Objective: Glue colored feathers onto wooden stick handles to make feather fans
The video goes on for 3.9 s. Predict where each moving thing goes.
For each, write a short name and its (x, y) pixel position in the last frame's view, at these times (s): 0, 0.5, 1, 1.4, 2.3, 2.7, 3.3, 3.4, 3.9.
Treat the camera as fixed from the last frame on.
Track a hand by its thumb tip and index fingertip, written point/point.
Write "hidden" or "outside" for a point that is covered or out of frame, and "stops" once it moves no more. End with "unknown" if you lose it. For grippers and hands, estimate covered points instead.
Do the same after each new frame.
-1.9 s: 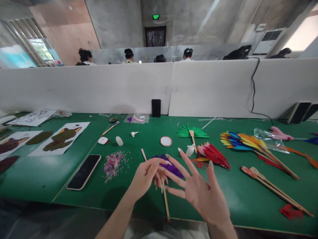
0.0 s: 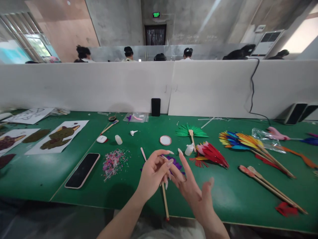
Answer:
left hand: (171, 160)/(170, 155) (159, 164)/(160, 157) (178, 165)/(169, 150) (172, 156)/(174, 165) (184, 168)/(173, 161) (176, 157)/(172, 163) (178, 158)/(172, 163) (181, 161)/(174, 163) (175, 158)/(171, 161)
right hand: (211, 174)/(178, 152) (206, 174)/(171, 158) (203, 167)/(169, 161) (202, 167)/(167, 163) (201, 167)/(167, 161) (199, 168)/(168, 161) (203, 169)/(168, 162) (202, 168)/(168, 161) (196, 164)/(165, 161)

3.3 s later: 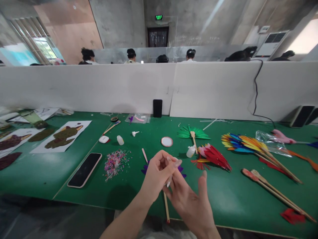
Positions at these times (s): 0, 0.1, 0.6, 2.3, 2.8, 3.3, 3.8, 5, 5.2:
left hand: (179, 160)/(174, 165) (182, 163)/(175, 165) (176, 159)/(172, 163) (144, 153)/(142, 166) (116, 160)/(115, 166) (118, 156)/(118, 157) (146, 151)/(143, 155) (116, 157)/(116, 158) (99, 166)/(99, 174)
right hand: (204, 172)/(169, 164) (203, 170)/(169, 162) (197, 166)/(166, 162) unknown

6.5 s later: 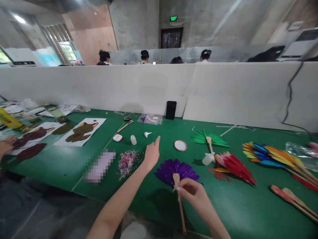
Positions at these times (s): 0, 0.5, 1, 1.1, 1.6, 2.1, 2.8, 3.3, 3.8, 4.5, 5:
purple feather fan: (176, 179) (176, 179) (176, 179) (176, 179) (176, 179) (176, 179) (177, 179) (188, 173) (232, 174) (214, 171) (201, 192)
pink pencil tool: hidden (174, 164) (175, 153) (173, 155) (180, 169) (178, 167) (154, 146) (151, 145) (157, 149) stops
left hand: (156, 148)/(160, 138) (176, 158)/(174, 150) (177, 150)/(177, 155) (175, 151)/(175, 155) (183, 164)/(179, 171) (176, 156)/(175, 164) (156, 142)/(157, 147) (151, 142)/(154, 146) (159, 145)/(160, 151) (183, 169)/(180, 170) (173, 176)/(171, 173)
right hand: (176, 186)/(176, 190) (178, 175)/(174, 187) (182, 160)/(180, 164) (178, 162)/(179, 168) (185, 187)/(185, 194) (186, 187)/(184, 197) (180, 190)/(186, 203) (189, 190)/(193, 201) (234, 197)/(246, 214) (220, 183)/(222, 200) (205, 204)/(203, 220)

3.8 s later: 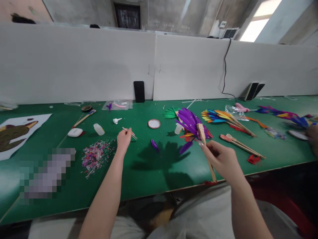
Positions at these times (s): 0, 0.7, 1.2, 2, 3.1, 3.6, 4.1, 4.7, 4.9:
purple feather fan: (197, 131) (183, 132) (176, 156) stops
left hand: (130, 129)/(133, 134) (157, 142)/(155, 145) (148, 151)/(147, 150) (160, 162)/(153, 159) (174, 135)/(169, 138) (179, 135)/(174, 136) (169, 126)/(166, 129) (155, 138)/(149, 141) (158, 144)/(151, 144)
right hand: (200, 147)/(209, 156) (189, 139)/(192, 153) (180, 164)/(181, 178) (183, 167)/(189, 174) (180, 165)/(182, 150) (179, 165)/(182, 149) (179, 165)/(179, 152) stops

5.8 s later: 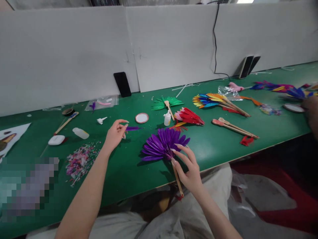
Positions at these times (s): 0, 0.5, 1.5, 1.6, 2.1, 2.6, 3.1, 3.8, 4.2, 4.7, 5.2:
left hand: (129, 126)/(128, 123) (163, 131)/(167, 127) (152, 124)/(154, 121) (149, 125)/(151, 123) (159, 132)/(157, 129) (160, 132)/(159, 129) (153, 128)/(155, 128) stops
right hand: (176, 160)/(173, 152) (176, 163)/(175, 154) (187, 155)/(186, 147) (193, 148)/(193, 140) (183, 133)/(182, 133) (180, 130)/(179, 132) (174, 132)/(174, 130) (177, 132)/(174, 131) (179, 134)/(174, 130) (175, 133)/(173, 131) (174, 143)/(175, 131)

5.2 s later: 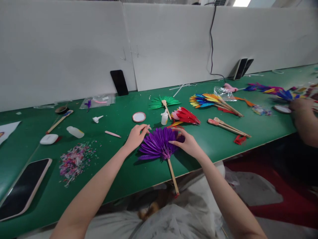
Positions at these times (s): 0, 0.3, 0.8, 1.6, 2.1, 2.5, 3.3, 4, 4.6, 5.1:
left hand: (149, 127)/(151, 129) (149, 127)/(151, 130) (167, 130)/(168, 127) (173, 133)/(178, 127) (173, 132)/(178, 128) (176, 133)/(180, 128) (175, 131)/(180, 128) (170, 127)/(176, 124) (173, 135)/(177, 129) (173, 135)/(177, 130)
right hand: (171, 142)/(172, 130) (173, 141)/(173, 128) (175, 137)/(175, 129) (179, 135)/(180, 125) (183, 136)/(183, 127) (183, 136)/(183, 127) (186, 137)/(185, 128) (187, 144)/(181, 135) (180, 132)/(182, 135) (181, 134)/(183, 137)

